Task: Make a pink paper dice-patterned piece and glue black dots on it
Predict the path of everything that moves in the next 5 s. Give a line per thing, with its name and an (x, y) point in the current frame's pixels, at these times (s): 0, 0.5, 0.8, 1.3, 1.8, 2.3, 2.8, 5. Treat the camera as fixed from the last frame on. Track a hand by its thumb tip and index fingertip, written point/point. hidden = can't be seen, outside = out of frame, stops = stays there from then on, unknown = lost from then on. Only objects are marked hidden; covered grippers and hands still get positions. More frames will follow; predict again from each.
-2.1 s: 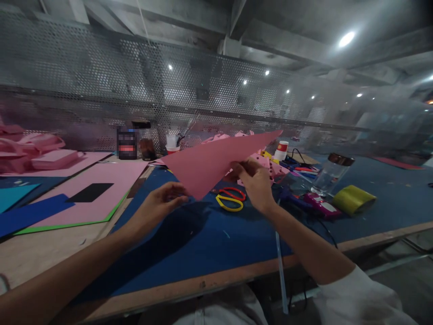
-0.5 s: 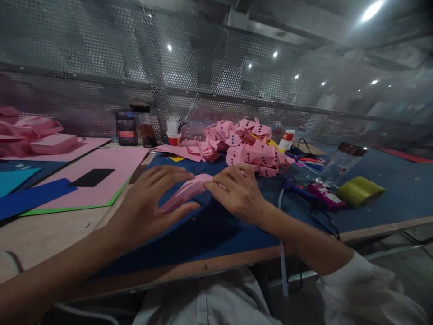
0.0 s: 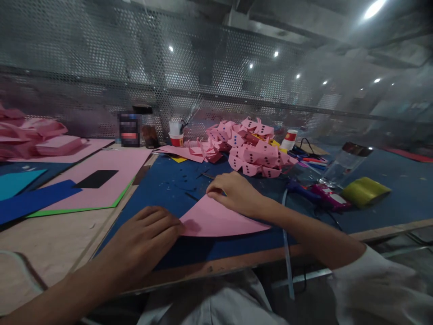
pink triangular paper sheet: (216, 220) (214, 226) (213, 227) (214, 229) (214, 230) (208, 231) (208, 231) (205, 235)
left hand: (177, 233)/(185, 233) (177, 240)/(184, 243) (177, 240)/(185, 244) (178, 243)/(183, 248) (178, 245)/(180, 251) (167, 247)/(176, 249) (169, 251)/(175, 247) unknown
right hand: (208, 193)/(208, 195) (194, 199)/(197, 197) (197, 197)/(199, 197) (197, 197)/(196, 195) (198, 198)/(198, 196) (199, 199)/(197, 201) (191, 200)/(193, 198) (220, 204)/(215, 204)

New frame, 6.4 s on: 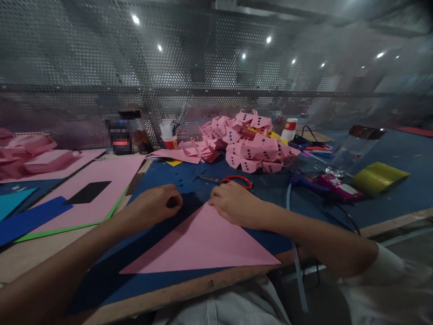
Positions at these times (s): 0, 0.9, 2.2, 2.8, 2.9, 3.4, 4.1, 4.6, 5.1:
pink triangular paper sheet: (204, 245) (204, 235) stops
red and yellow scissors: (227, 181) (227, 181) (227, 181) (227, 181) (227, 181) (227, 181) (225, 184) (214, 177) (209, 194)
thin black paper strip: hidden hidden hidden (165, 185) (167, 184) (170, 181) (175, 186) (172, 185) (166, 184)
left hand: (178, 205)/(180, 206) (161, 200)/(167, 201) (161, 202)/(166, 205) (159, 193)/(159, 192) (160, 191)/(161, 190) (178, 183)/(175, 189) (176, 186)/(178, 192) (174, 186)/(175, 191) (170, 184)/(172, 183)
right hand: (214, 207)/(213, 206) (219, 202)/(210, 200) (190, 178)/(182, 180) (172, 176)/(171, 179) (174, 173)/(173, 177) (190, 165)/(192, 170) (233, 188)/(238, 183) (212, 189)/(221, 189) (210, 200)/(219, 196)

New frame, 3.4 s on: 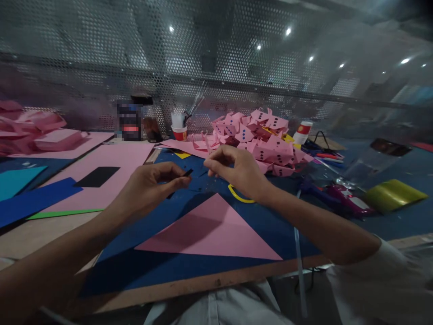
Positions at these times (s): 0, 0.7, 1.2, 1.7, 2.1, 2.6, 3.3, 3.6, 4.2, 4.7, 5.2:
red and yellow scissors: (237, 190) (233, 183) (228, 176) (219, 193) stops
left hand: (193, 179)/(188, 185) (189, 182)/(190, 188) (187, 181)/(186, 186) (184, 180)/(185, 178) (183, 179)/(183, 177) (184, 179)/(183, 177) (185, 181)/(185, 180) stops
right hand: (208, 163)/(208, 168) (242, 188)/(246, 183) (225, 188)/(232, 189) (220, 199)/(229, 196) (221, 198)/(231, 197) stops

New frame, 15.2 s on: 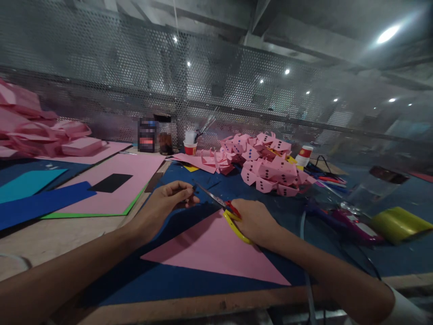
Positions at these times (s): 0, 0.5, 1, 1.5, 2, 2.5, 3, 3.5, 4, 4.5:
red and yellow scissors: (226, 208) (223, 209) (224, 209) (224, 209) (224, 210) (237, 191) (237, 191) (229, 198) (227, 203) (225, 206)
thin black paper strip: (194, 188) (192, 187) (193, 188) (193, 189) (193, 189) (184, 182) (185, 183) (191, 187) stops
left hand: (195, 188)/(193, 192) (195, 188)/(194, 191) (195, 188)/(193, 192) (195, 189)/(193, 193) (195, 189)/(193, 195) (188, 181)/(186, 181) (188, 182)/(187, 183) (194, 187)/(192, 188) stops
right hand: (227, 213)/(236, 216) (226, 215)/(234, 216) (226, 216)/(234, 218) (226, 215)/(235, 217) (226, 216)/(235, 218) (239, 196)/(247, 199) (240, 197)/(245, 198) (231, 206)/(237, 204) (227, 210)/(236, 209) (228, 212)/(235, 209)

